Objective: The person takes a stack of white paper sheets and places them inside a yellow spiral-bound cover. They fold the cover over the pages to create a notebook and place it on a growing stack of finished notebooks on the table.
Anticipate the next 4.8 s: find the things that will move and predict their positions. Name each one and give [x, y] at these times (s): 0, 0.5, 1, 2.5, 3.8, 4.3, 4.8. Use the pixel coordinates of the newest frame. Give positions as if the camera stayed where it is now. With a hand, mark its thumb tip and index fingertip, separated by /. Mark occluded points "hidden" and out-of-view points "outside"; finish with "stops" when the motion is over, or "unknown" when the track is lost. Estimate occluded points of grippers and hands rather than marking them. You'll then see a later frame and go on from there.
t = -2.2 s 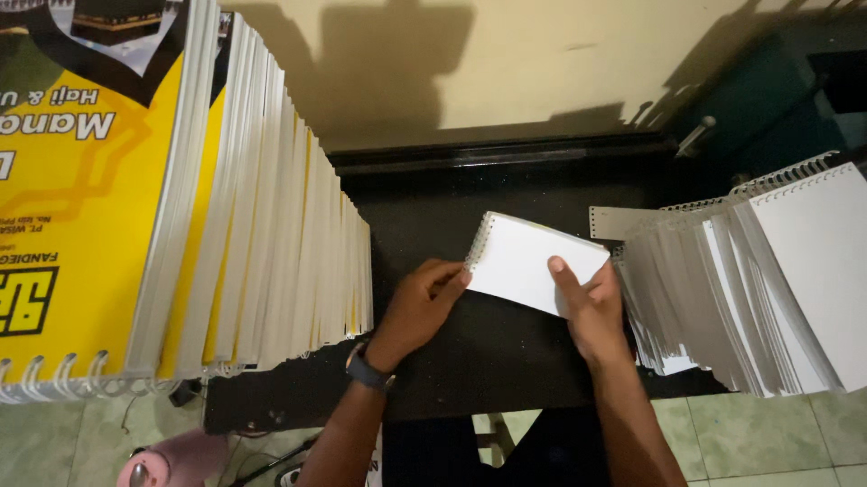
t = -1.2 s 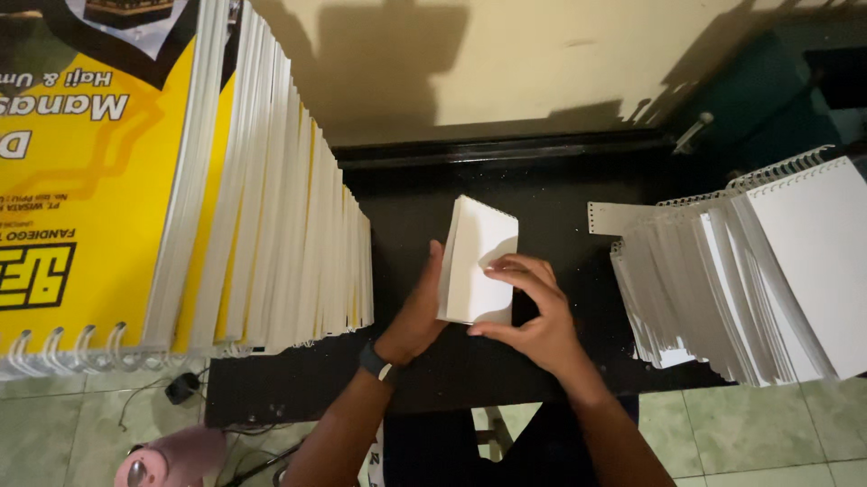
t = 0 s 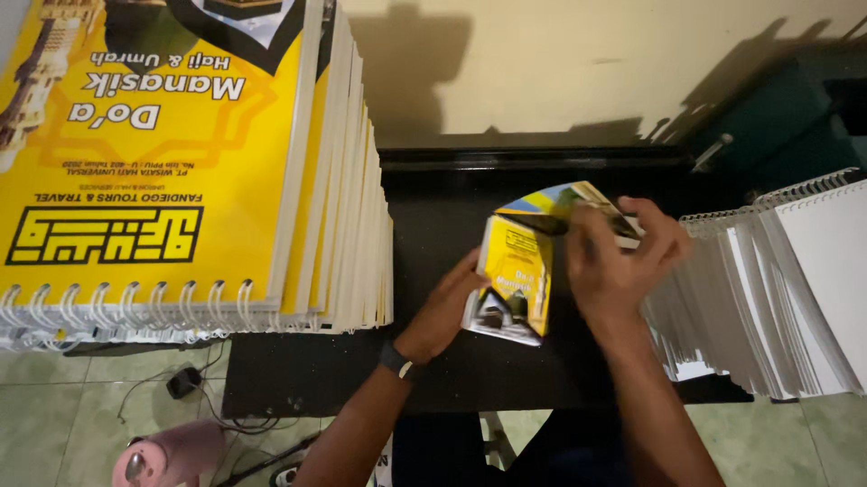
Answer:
spiral notebook with yellow cover: [515, 277] [525, 304] [545, 290] [279, 378] [293, 377] stops
spiral notebook with yellow cover: [832, 277] [832, 277] [832, 277] hidden [827, 275] [554, 361] [519, 370]
left hand: [497, 284]/[499, 252] [512, 300]/[510, 261] [512, 294]/[498, 246] [204, 384]/[214, 364] [453, 416]/[453, 413] [522, 369]/[531, 338] [503, 356]/[512, 343]
right hand: [585, 219]/[588, 218] [532, 273]/[533, 252] [580, 271]/[597, 246] [327, 425]/[323, 398] [782, 304]/[795, 282] [587, 360]/[597, 335] [540, 337]/[534, 324]

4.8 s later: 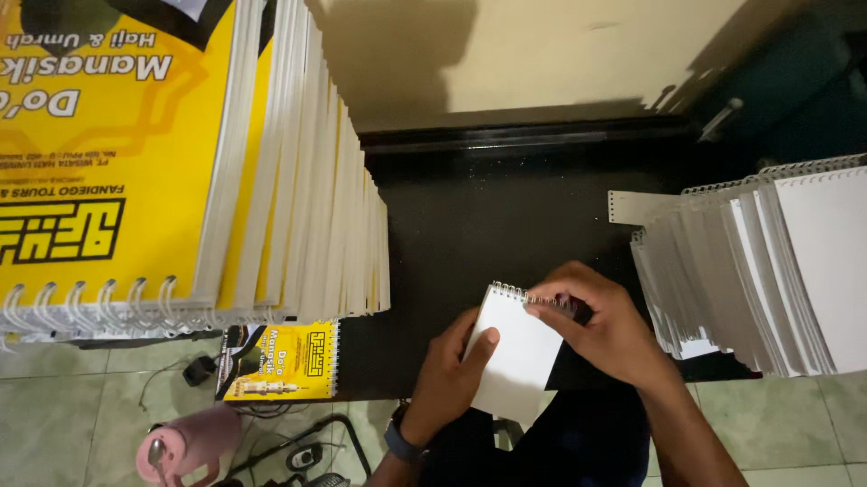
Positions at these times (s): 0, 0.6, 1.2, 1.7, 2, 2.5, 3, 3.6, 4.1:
spiral notebook with yellow cover: [516, 352] [511, 351] [481, 223] [478, 206] [484, 200] stops
left hand: [496, 339]/[507, 325] [488, 337]/[499, 318] [493, 311]/[479, 264] [474, 264]/[475, 241] [479, 251]/[475, 228] [473, 248]/[469, 230] [470, 253]/[471, 234] stops
right hand: [534, 318]/[528, 305] [538, 312]/[524, 295] [493, 189]/[487, 183] [502, 228]/[504, 203] [505, 250]/[500, 222] [505, 251]/[506, 230] [514, 252]/[504, 236] [518, 253]/[509, 238] [510, 254]/[507, 235]

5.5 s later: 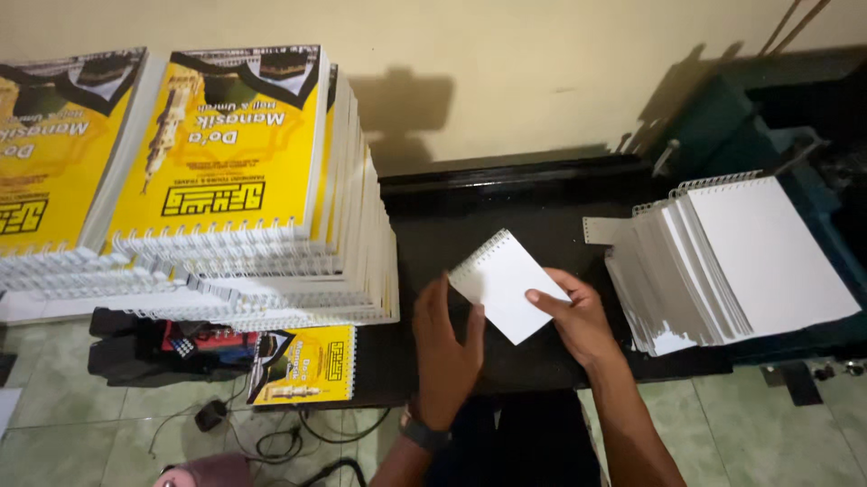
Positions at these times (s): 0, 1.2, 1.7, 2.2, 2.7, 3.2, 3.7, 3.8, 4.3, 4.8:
spiral notebook with yellow cover: [509, 285] [518, 306] [514, 305] [513, 306] [510, 308] [510, 304] [510, 299] [515, 307] [533, 306] [533, 291]
left hand: [485, 309]/[451, 282] [477, 298]/[467, 298] [475, 294]/[466, 291] [473, 291]/[469, 292] [472, 300]/[460, 301] [463, 299]/[458, 292] [467, 298]/[460, 292] [476, 307]/[462, 299] [493, 323]/[471, 319] [508, 320]/[481, 302]
right hand: [526, 302]/[533, 277] [535, 306]/[541, 293] [532, 298]/[541, 297] [530, 295]/[540, 292] [522, 298]/[533, 295] [528, 293]/[537, 291] [526, 289]/[541, 293] [529, 290]/[546, 294] [546, 290]/[564, 288] [549, 327]/[565, 326]

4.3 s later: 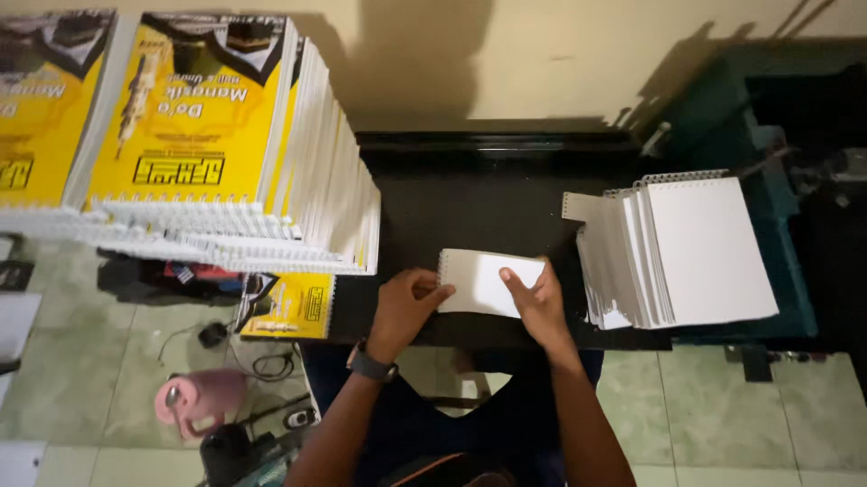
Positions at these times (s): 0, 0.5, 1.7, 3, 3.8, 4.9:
spiral notebook with yellow cover: [490, 283] [496, 268] [422, 366] [265, 313] [274, 307] [273, 304]
spiral notebook with yellow cover: [710, 250] [710, 250] [710, 250] [710, 250] [710, 250] [617, 316]
left hand: [453, 294]/[438, 286] [461, 295]/[446, 273] [407, 359]/[468, 370] [235, 316]/[214, 303] [243, 311]/[227, 294] [396, 345]/[399, 316]
right hand: [501, 271]/[517, 271] [504, 302]/[520, 303] [452, 336]/[453, 317] [310, 349]/[326, 306] [312, 351]/[323, 309] [595, 363]/[611, 353]

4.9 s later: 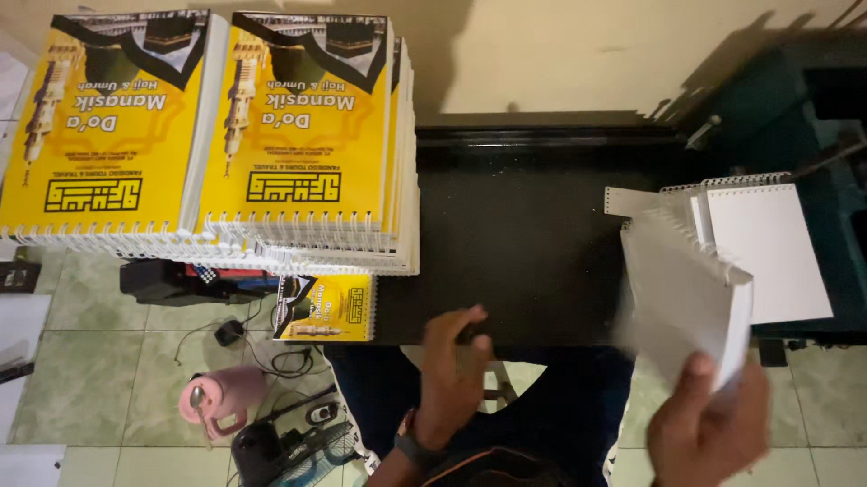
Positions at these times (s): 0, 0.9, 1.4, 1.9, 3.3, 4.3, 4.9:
spiral notebook with yellow cover: [684, 308] [504, 335] [508, 327] [504, 313] [503, 256] [500, 181] [500, 185]
left hand: [478, 346]/[474, 316] [494, 323]/[491, 305] [499, 313]/[497, 296] [494, 294]/[492, 278] [471, 324]/[485, 292] [474, 240]/[484, 210] [476, 250]/[483, 215]
right hand: [692, 361]/[703, 350] [512, 305]/[505, 289] [530, 307]/[532, 295] [532, 282]/[526, 273] [526, 323]/[530, 293] [528, 231]/[521, 223] [527, 229]/[525, 222]

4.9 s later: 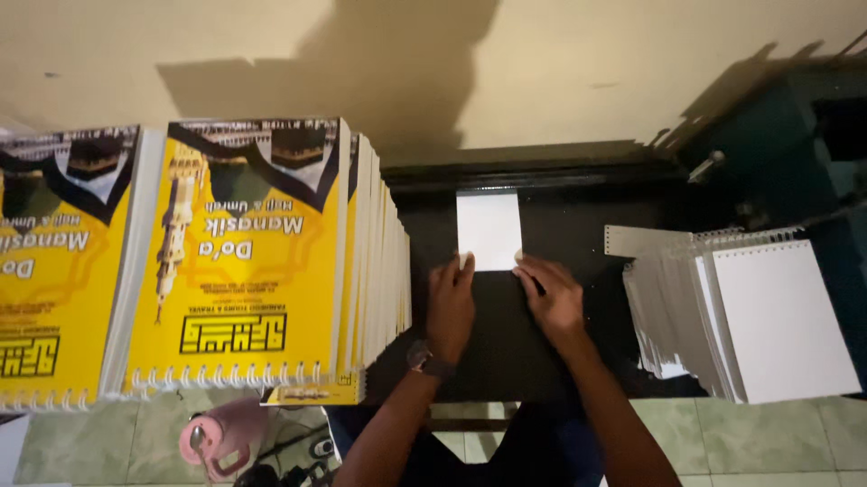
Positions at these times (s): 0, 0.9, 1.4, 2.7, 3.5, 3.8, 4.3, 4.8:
spiral notebook with yellow cover: [489, 231] [489, 230] [487, 232] [494, 235] [537, 351] [530, 370] [553, 385] [554, 381]
left hand: [468, 296]/[473, 261] [467, 287]/[474, 263] [468, 287]/[474, 260] [480, 287]/[476, 268] [485, 359]/[478, 339] [480, 367]/[478, 347] [500, 387]/[493, 367] [503, 378]/[502, 361]
right hand: [518, 278]/[516, 271] [523, 282]/[515, 276] [521, 280]/[514, 275] [508, 279]/[527, 258] [560, 349]/[576, 319] [555, 360]/[560, 353] [572, 380]/[589, 384] [576, 376]/[591, 378]

